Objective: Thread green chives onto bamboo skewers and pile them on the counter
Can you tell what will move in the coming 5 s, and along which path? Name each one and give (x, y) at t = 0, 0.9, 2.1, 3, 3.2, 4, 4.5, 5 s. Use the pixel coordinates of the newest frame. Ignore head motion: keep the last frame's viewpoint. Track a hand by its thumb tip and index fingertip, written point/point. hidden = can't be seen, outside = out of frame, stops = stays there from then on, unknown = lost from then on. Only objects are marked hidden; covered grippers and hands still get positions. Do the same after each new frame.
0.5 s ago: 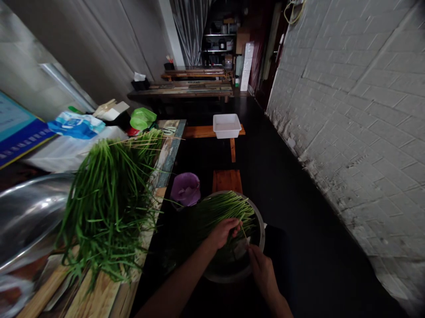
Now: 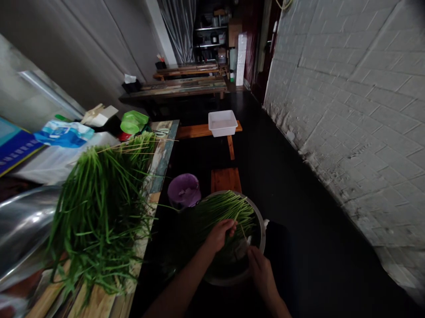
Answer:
thin bamboo skewer: (244, 234) (243, 236) (252, 232) (249, 231) (251, 232) (252, 228) stops
bunch of green chive stalks: (210, 238) (211, 241) (236, 248) (234, 245) (234, 244) (235, 241) stops
left hand: (235, 222)/(238, 225) (238, 222)/(240, 226) (244, 207)/(243, 210) (247, 216)/(246, 221) (250, 227)/(249, 232) (246, 213)/(247, 217) stops
right hand: (248, 250)/(242, 255) (247, 250)/(241, 255) (254, 242)/(251, 251) (252, 243)/(249, 252) (252, 241)/(249, 250) (254, 239)/(250, 246) stops

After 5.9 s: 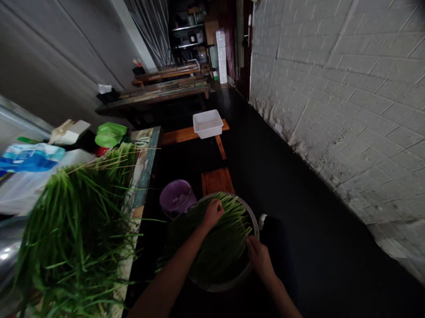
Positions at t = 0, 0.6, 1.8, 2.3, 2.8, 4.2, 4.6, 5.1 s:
left hand: (222, 208)/(222, 209) (235, 216)/(236, 218) (226, 206)/(226, 206) (233, 215)/(235, 220) (238, 230)/(239, 232) (233, 216)/(233, 219) stops

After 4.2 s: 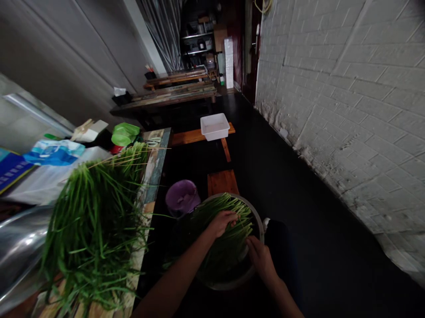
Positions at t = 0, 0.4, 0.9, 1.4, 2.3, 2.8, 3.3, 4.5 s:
thin bamboo skewer: (244, 231) (244, 230) (245, 231) (245, 229) (246, 228) (248, 228) (256, 195) (255, 229)
bunch of green chive stalks: (228, 246) (228, 245) (228, 245) (230, 241) (228, 241) (228, 236) (235, 223) (236, 247)
left hand: (240, 216)/(239, 219) (238, 215)/(239, 217) (239, 217)/(241, 219) (239, 214)/(241, 217) (244, 225)/(243, 228) (245, 227)/(244, 232) (231, 241)/(236, 231) (232, 214)/(232, 215)
right hand: (248, 240)/(244, 247) (247, 240)/(244, 248) (247, 239)/(243, 245) (248, 239)/(244, 245) (248, 234)/(244, 242) (253, 237)/(249, 242) (266, 217)/(260, 224) (257, 246)/(252, 248)

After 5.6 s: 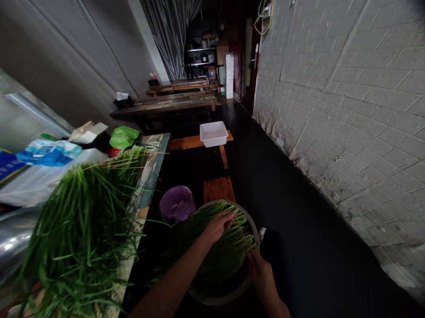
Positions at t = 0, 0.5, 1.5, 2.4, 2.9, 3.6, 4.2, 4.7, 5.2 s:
right hand: (249, 253)/(242, 257) (248, 252)/(245, 260) (251, 256)/(248, 265) (249, 253)/(246, 262) (252, 255)/(247, 263) (252, 260)/(248, 265) (248, 253)/(244, 260) stops

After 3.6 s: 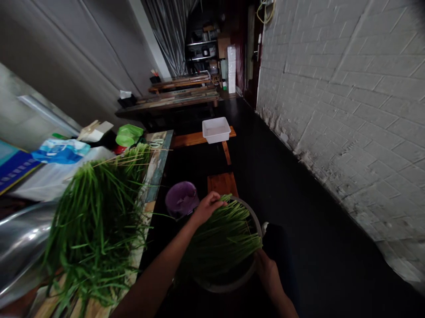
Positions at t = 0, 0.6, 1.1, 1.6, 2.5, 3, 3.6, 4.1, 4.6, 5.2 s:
left hand: (223, 202)/(223, 199) (237, 212)/(240, 216) (236, 211)/(236, 217) (240, 230)/(238, 233) (239, 226)/(240, 224) (241, 212)/(241, 216) (239, 211)/(240, 216) (239, 212)/(240, 215) (241, 228)/(240, 229) (240, 219)/(239, 221)
right hand: (255, 253)/(252, 258) (251, 247)/(247, 253) (252, 247)/(246, 252) (249, 245)/(247, 254) (256, 253)/(250, 256) (254, 247)/(249, 251) (253, 246)/(249, 251) (253, 247)/(250, 255) (254, 255)/(250, 261) (256, 255)/(252, 261)

